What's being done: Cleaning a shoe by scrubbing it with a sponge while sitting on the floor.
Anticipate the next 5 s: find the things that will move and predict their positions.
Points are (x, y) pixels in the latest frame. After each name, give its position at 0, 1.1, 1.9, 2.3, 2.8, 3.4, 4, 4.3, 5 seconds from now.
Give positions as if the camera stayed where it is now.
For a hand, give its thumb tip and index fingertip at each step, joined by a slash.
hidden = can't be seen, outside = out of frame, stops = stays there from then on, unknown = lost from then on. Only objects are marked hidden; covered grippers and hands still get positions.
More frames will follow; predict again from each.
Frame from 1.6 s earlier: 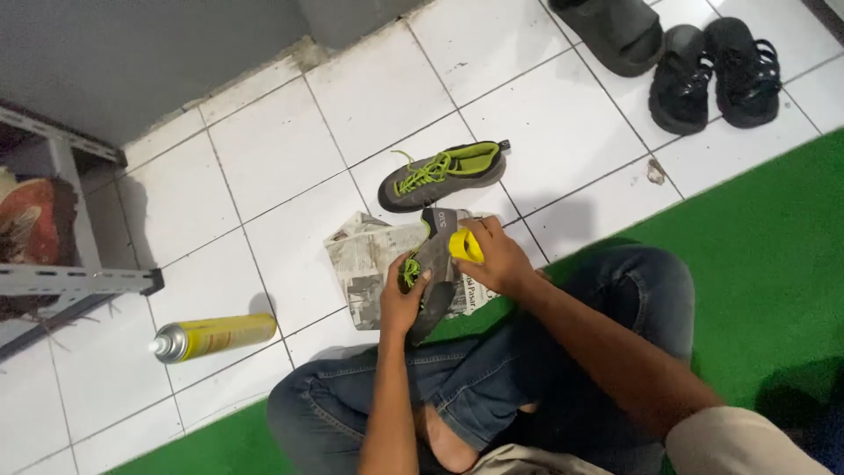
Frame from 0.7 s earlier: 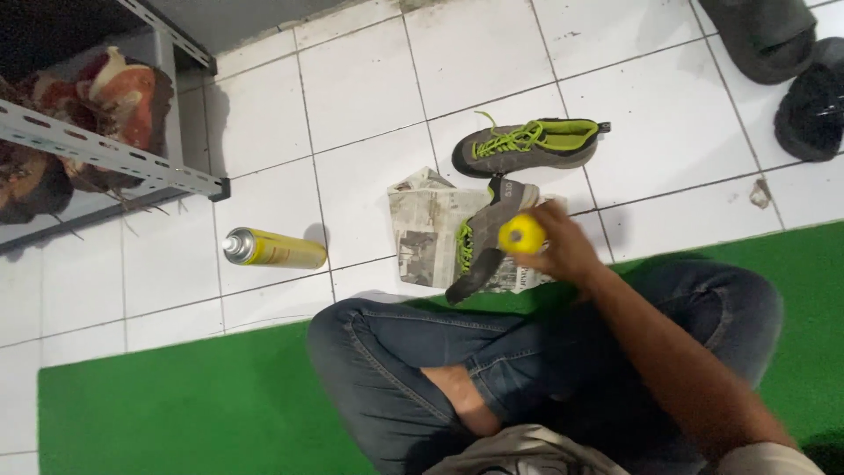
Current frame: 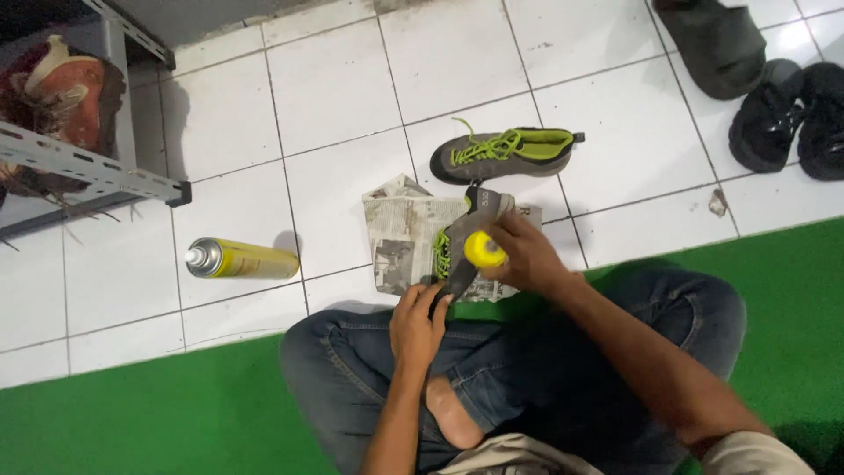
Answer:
yellow scrubbing brush cap: (485, 249) (483, 254) (497, 233) (499, 227) (511, 203) (481, 270) (505, 219) (507, 210) (485, 252)
right hand: (483, 267)/(482, 232) (475, 278)/(480, 238) (486, 252)/(503, 216) (485, 245)/(488, 223) (495, 222)/(514, 191) (467, 291)/(471, 251) (489, 235)/(506, 206) (490, 227)/(505, 197) (481, 266)/(480, 242)

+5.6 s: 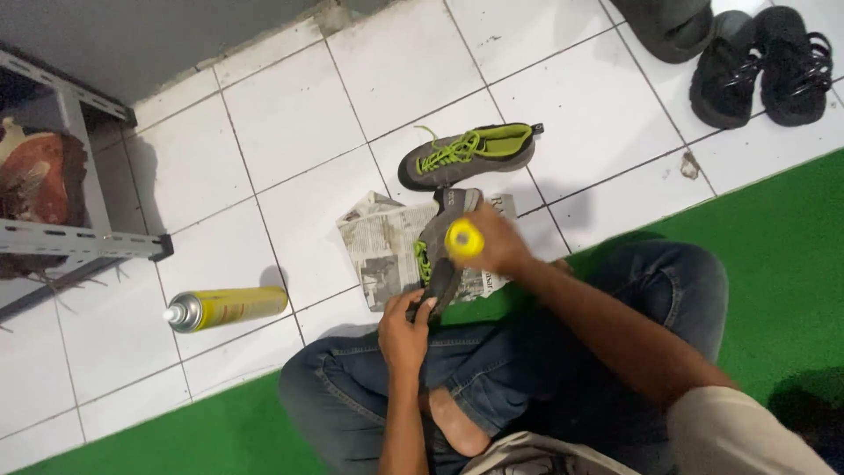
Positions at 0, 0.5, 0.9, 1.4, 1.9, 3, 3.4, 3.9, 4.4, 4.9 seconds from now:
yellow scrubbing brush cap: (464, 239) (455, 275) (450, 281) (451, 286) (457, 251) (453, 268) (451, 248) (449, 284) (452, 280) (455, 252)
right hand: (457, 260)/(459, 221) (445, 302)/(442, 262) (441, 305)/(438, 269) (441, 310)/(439, 271) (447, 273)/(453, 236) (445, 295)/(447, 254) (441, 273)/(448, 235) (442, 306)/(437, 270) (445, 304)/(436, 269) (446, 267)/(450, 233)

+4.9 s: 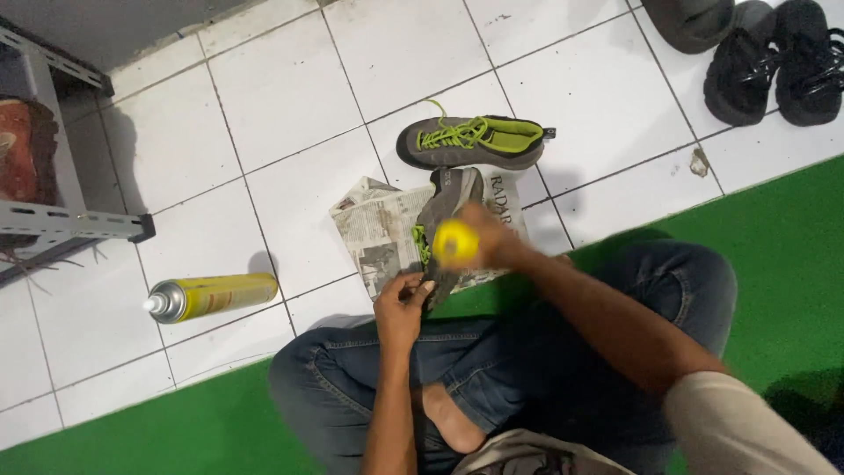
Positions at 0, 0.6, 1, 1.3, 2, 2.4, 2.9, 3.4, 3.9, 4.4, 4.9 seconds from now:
grey shoe with lime green laces: (440, 231) (440, 234) (439, 233) (447, 227) (454, 245) (396, 262) (385, 260) (388, 245) (403, 240) stops
yellow scrubbing brush cap: (455, 244) (467, 202) (458, 210) (476, 241) (550, 203) (520, 218) (432, 240) (439, 244) (467, 263) (467, 270) (453, 269)
folded newspaper: (409, 234) (409, 234) (409, 234) (409, 234) (430, 241) stops
left hand: (429, 282)/(420, 275) (431, 281)/(422, 277) (431, 282)/(421, 276) (430, 279)/(421, 274) (451, 210)/(430, 237) (358, 242)/(365, 267) (393, 238)/(329, 268) (392, 233)/(325, 252) (398, 229)/(338, 231) (405, 228)/(337, 228) (402, 226)/(336, 218)
right hand: (445, 260)/(451, 224) (451, 219)/(472, 197) (449, 229)/(462, 206) (458, 274)/(471, 233) (527, 205)/(544, 193) (507, 235)/(522, 201) (425, 260)/(427, 222) (432, 265)/(435, 225) (465, 282)/(471, 244) (464, 294)/(470, 252) (452, 288)/(460, 259)

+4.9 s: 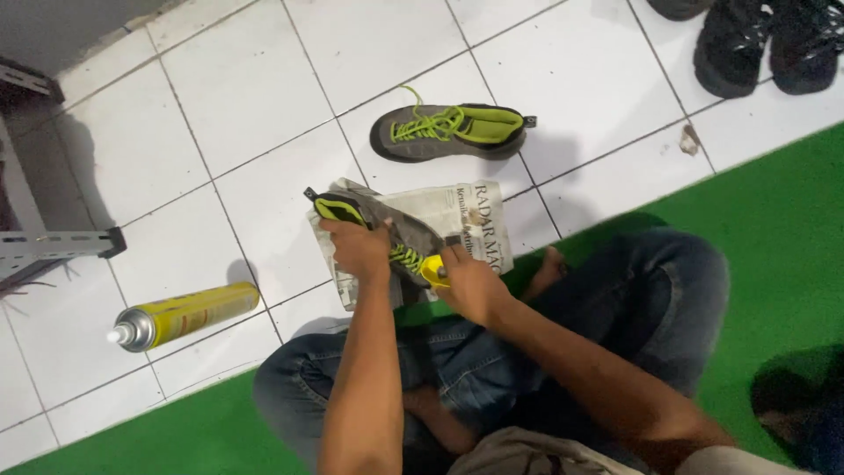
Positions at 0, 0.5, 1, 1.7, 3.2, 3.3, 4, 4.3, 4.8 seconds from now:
yellow scrubbing brush cap: (437, 270) (434, 274) (437, 266) (423, 222) (422, 246) (434, 283) (415, 226) (464, 219) (463, 225)
folded newspaper: (421, 235) (421, 235) (421, 235) (421, 235) (418, 250) (420, 244) (421, 253) (414, 241) (417, 251)
left hand: (383, 226)/(313, 223) (386, 228)/(322, 225) (389, 226)/(328, 218) (391, 221)/(323, 212) (396, 222)/(337, 200) (398, 223)/(338, 200) (396, 223)/(342, 197) (376, 224)/(312, 229) (379, 284)/(344, 211)
right hand: (437, 290)/(443, 259) (431, 295)/(439, 267) (429, 281)/(446, 252) (414, 239)/(428, 214) (414, 257)/(427, 233) (427, 298)/(439, 267) (410, 243)/(422, 213) (443, 231)/(475, 210) (449, 240)/(478, 213)

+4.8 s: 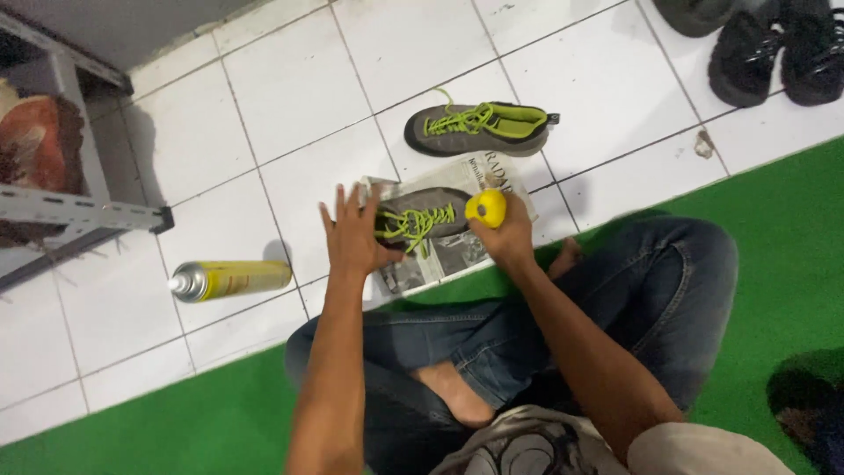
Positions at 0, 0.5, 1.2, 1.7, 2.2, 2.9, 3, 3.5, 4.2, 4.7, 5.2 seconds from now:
grey shoe with lime green laces: (414, 218) (410, 215) (409, 217) (406, 217) (419, 209) (438, 230) stops
yellow scrubbing brush cap: (485, 208) (456, 174) (451, 170) (442, 170) (512, 221) (504, 179) (489, 198) (467, 229) (485, 200) (506, 184) (475, 218)
left hand: (405, 258)/(378, 189) (403, 240)/(399, 216) (393, 228)/(401, 218) (392, 213)/(402, 217) (417, 226)/(403, 211) (423, 209)/(419, 233) (417, 211)/(418, 241) stops
right hand: (471, 221)/(499, 197) (448, 188)/(463, 163) (441, 187)/(462, 164) (433, 183)/(453, 158) (502, 216)/(523, 209) (491, 198)/(514, 158) (473, 211)/(491, 174) (463, 259)/(474, 215) (473, 208)/(487, 186) (484, 197)/(510, 174) (463, 229)/(476, 207)

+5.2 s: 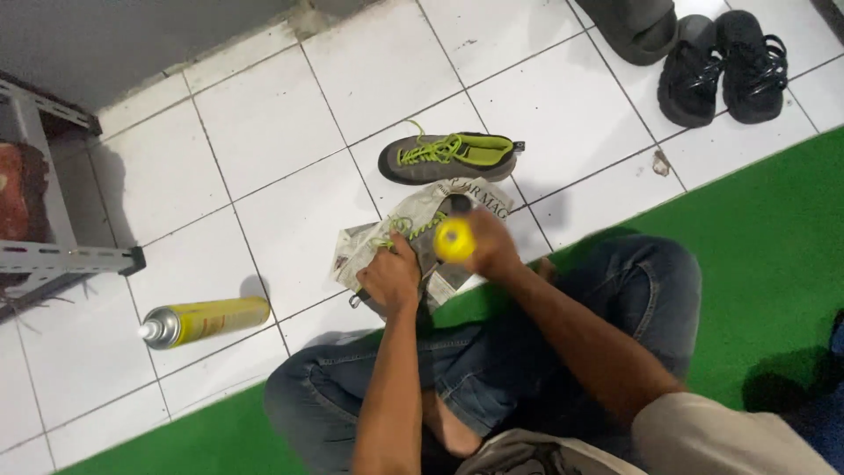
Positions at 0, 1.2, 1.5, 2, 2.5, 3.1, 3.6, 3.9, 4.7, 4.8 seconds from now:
yellow scrubbing brush cap: (454, 239) (480, 197) (504, 188) (413, 357) (505, 190) (507, 184) (487, 198) (501, 194) (491, 190) (496, 196)
right hand: (443, 251)/(454, 228) (467, 210)/(480, 183) (497, 188)/(511, 180) (425, 337)/(393, 358) (499, 200)/(510, 178) (497, 193)/(513, 171) (483, 206)/(493, 180) (487, 205)/(501, 176) (489, 196)/(500, 178) (487, 209)/(503, 179)

